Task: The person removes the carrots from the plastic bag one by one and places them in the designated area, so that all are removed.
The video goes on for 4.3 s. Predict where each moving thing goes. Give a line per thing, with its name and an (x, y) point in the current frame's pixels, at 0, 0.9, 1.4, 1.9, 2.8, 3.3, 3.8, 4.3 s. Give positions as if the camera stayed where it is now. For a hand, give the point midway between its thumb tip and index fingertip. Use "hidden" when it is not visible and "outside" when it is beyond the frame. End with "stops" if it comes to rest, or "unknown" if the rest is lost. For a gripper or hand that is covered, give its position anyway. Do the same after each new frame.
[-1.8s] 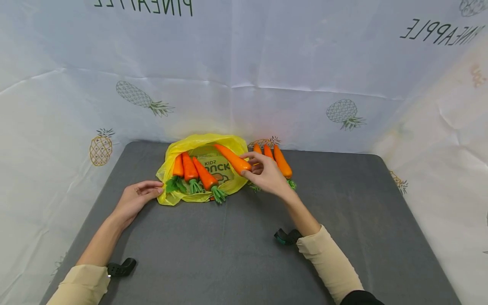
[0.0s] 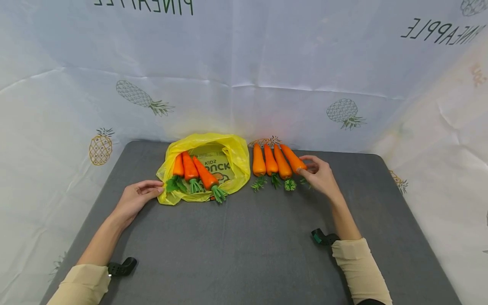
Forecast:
right hand: (300, 165) (298, 169) (298, 170) (299, 166) (271, 159) (246, 163) (227, 168) (213, 173)

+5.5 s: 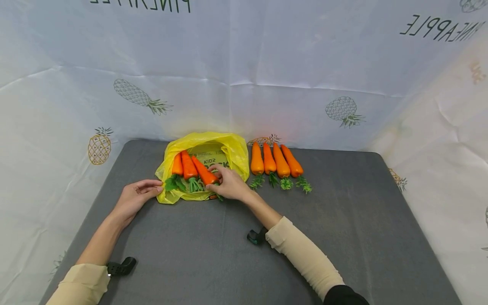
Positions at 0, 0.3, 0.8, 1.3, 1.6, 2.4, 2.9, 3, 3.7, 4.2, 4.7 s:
red-orange carrot with green stalks: (204, 172) (205, 169) (212, 166) (224, 161) (240, 155) (277, 147) (295, 148) (297, 149) (306, 158) (306, 161) (305, 164)
right hand: (204, 180) (206, 177) (214, 174) (227, 170) (243, 163) (281, 154) (298, 154) (301, 155) (311, 163) (311, 167) (309, 170)

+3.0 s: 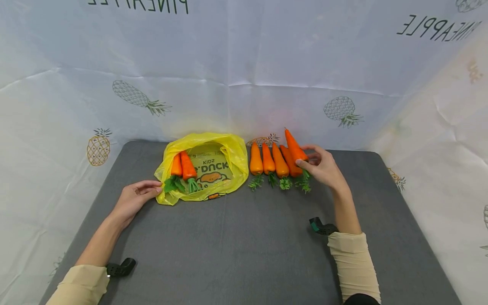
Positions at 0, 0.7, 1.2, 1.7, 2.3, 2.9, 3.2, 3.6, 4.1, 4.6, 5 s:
red-orange carrot with green stalks: (296, 149) (305, 158) (305, 161) stops
right hand: (299, 155) (310, 163) (310, 167) (308, 170) (308, 163) (281, 157) (259, 156) (241, 157) (220, 161) (198, 165) (186, 169)

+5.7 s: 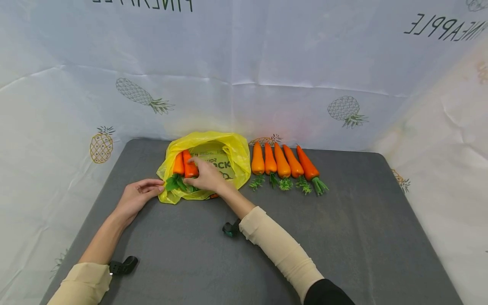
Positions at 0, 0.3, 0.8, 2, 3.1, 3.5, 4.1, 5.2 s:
red-orange carrot with green stalks: (190, 165) (190, 165) (193, 164) (226, 153) (304, 150) (320, 156) (323, 163) (320, 162)
right hand: (182, 171) (184, 172) (187, 168) (226, 161) (307, 154) (324, 159) (327, 166) (330, 165)

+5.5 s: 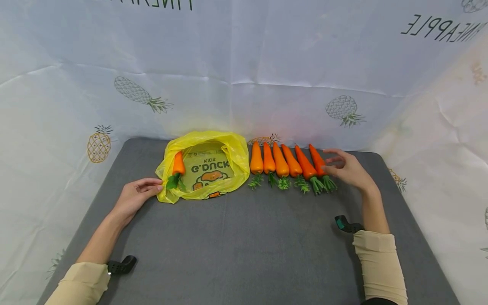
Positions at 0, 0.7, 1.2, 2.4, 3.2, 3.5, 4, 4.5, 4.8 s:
orange carrot with flat leaves: (178, 164) (178, 164) (178, 164) (178, 164) (178, 164) (178, 163) (182, 162) (190, 160) (192, 161)
right hand: (324, 160) (304, 154) (278, 152) (208, 158) (174, 171) (170, 169) (174, 170) (185, 166) (188, 167)

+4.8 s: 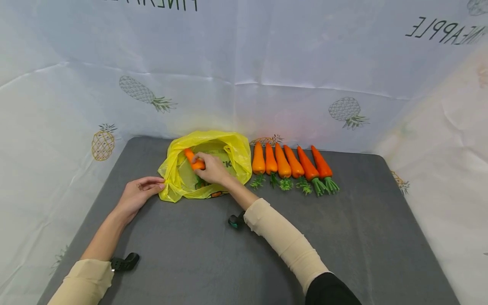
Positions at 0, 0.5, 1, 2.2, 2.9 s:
orange carrot with flat leaves: (194, 160) (201, 161) (213, 163) (271, 198) hidden
right hand: (191, 167) (198, 169) (213, 174) (274, 211) unknown

